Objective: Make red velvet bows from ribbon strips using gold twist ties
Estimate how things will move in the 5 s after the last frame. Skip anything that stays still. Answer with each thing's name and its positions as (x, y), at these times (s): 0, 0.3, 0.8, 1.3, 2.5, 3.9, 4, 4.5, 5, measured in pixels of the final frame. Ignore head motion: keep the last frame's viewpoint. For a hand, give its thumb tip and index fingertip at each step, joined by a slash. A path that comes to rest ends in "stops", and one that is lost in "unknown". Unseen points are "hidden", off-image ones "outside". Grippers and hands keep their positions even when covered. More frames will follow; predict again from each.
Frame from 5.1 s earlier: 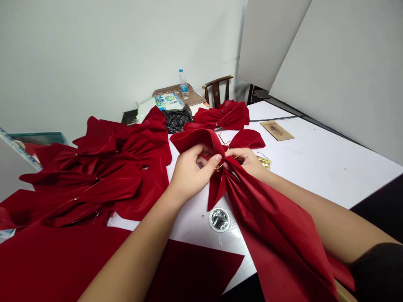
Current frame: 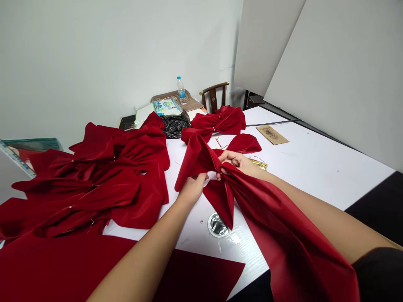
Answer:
red velvet bow with long tails: (239, 181) (237, 177) (233, 181) (229, 185) (230, 183) (229, 189) (229, 189) (226, 187) (223, 188)
gold twist tie: hidden (215, 167) (222, 162) hidden hidden (221, 165) stops
right hand: (221, 169)/(219, 164) (220, 165)/(222, 155) (218, 170)/(216, 163) (213, 173)/(213, 166) (213, 169)/(218, 163) (218, 170)/(219, 164) (219, 170)/(218, 165) (216, 170)/(213, 164) (215, 172)/(214, 166)

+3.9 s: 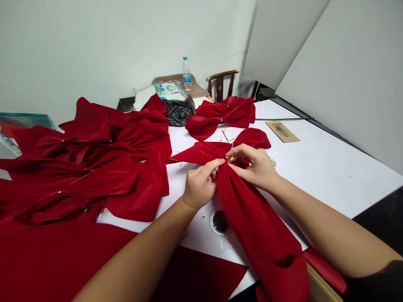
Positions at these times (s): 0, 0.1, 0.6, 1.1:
left hand: (223, 172)/(224, 161) (223, 172)/(225, 161) (219, 171)/(224, 162) (218, 169)/(215, 162)

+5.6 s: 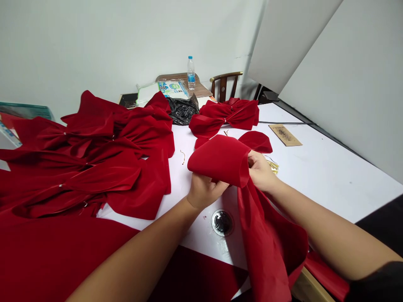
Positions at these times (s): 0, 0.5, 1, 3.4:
left hand: (225, 172)/(225, 170) (225, 169)/(227, 165) (225, 169)/(228, 168) (228, 164)/(227, 162)

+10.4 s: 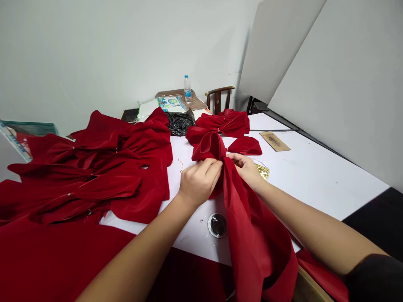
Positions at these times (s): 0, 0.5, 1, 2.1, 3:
red velvet bow with long tails: (234, 183) (232, 182) (230, 183) (235, 184) (232, 169)
left hand: (219, 168)/(220, 164) (216, 168)/(218, 169) (225, 168)/(215, 175) (224, 169)/(217, 168) (235, 153)/(240, 159)

